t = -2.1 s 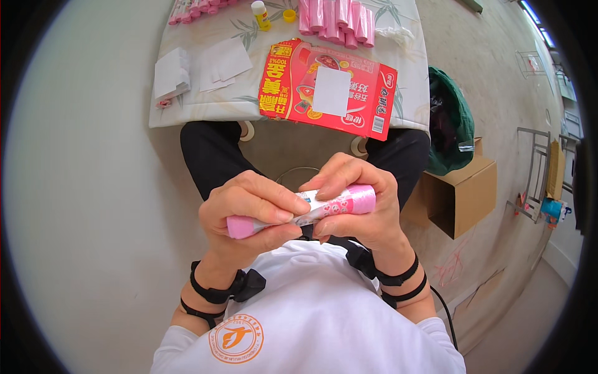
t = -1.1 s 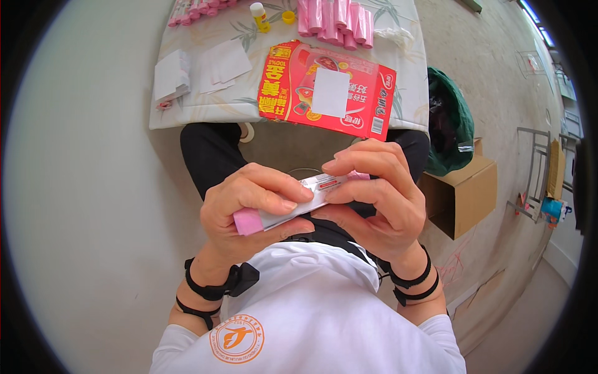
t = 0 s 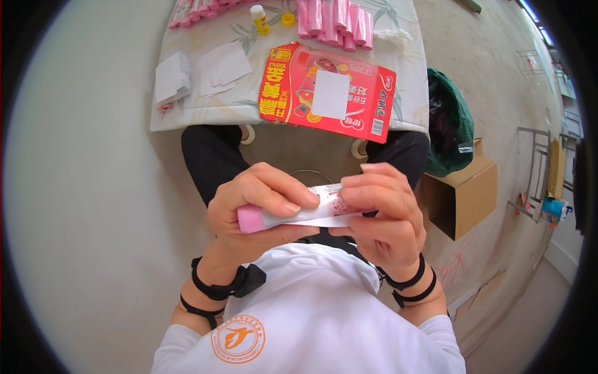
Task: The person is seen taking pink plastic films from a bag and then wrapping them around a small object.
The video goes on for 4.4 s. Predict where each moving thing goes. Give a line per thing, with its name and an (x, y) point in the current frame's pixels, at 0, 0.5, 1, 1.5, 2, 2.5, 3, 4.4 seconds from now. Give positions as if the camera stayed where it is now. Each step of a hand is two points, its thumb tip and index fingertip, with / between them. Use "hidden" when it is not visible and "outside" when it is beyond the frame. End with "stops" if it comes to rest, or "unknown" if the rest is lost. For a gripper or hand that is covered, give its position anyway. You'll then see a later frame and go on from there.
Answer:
pink plastic bag roll with paper label: (308, 207) (310, 211) (317, 217) (323, 221) (326, 224) (324, 230) (330, 229) (335, 236)
left hand: (314, 232)/(293, 209) (316, 236)/(293, 213) (323, 242)/(312, 210) (335, 240)/(316, 212) (333, 242)/(314, 219) (333, 249)/(308, 238) (320, 246)/(309, 232) (325, 241)/(302, 249)
right hand: (326, 230)/(356, 216) (319, 233)/(333, 199) (324, 238)/(341, 202) (330, 233)/(346, 212) (334, 232)/(346, 210) (328, 258)/(345, 234) (333, 249)/(352, 232) (341, 244)/(391, 207)

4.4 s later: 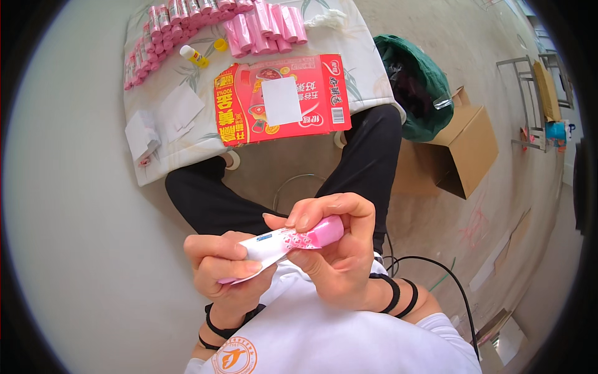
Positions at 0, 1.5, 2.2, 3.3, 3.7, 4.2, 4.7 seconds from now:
pink plastic bag roll with paper label: (281, 248) (285, 261) (280, 261) (287, 257) (292, 255) (283, 255) (289, 266)
left hand: (285, 252)/(254, 266) (295, 266)/(221, 258) (282, 263)/(202, 250) (281, 268)/(229, 240) (315, 273)/(236, 241) (277, 264)/(219, 231) (277, 274)/(212, 273)
right hand: (286, 255)/(328, 207) (304, 264)/(361, 234) (297, 260)/(354, 227) (310, 281)/(371, 222) (311, 276)/(369, 220) (283, 268)/(341, 217) (291, 267)/(348, 206)

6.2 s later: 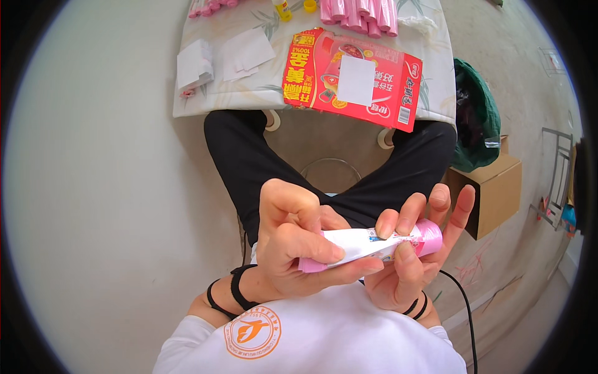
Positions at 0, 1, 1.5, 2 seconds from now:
pink plastic bag roll with paper label: (370, 247) (376, 261) (375, 253) (372, 227)
left hand: (375, 262)/(334, 249) (373, 256)/(320, 223) (376, 264)/(340, 170) (365, 254)/(361, 227)
right hand: (398, 243)/(472, 180) (399, 275)/(495, 218) (396, 265)/(493, 207) (401, 218)/(437, 160)

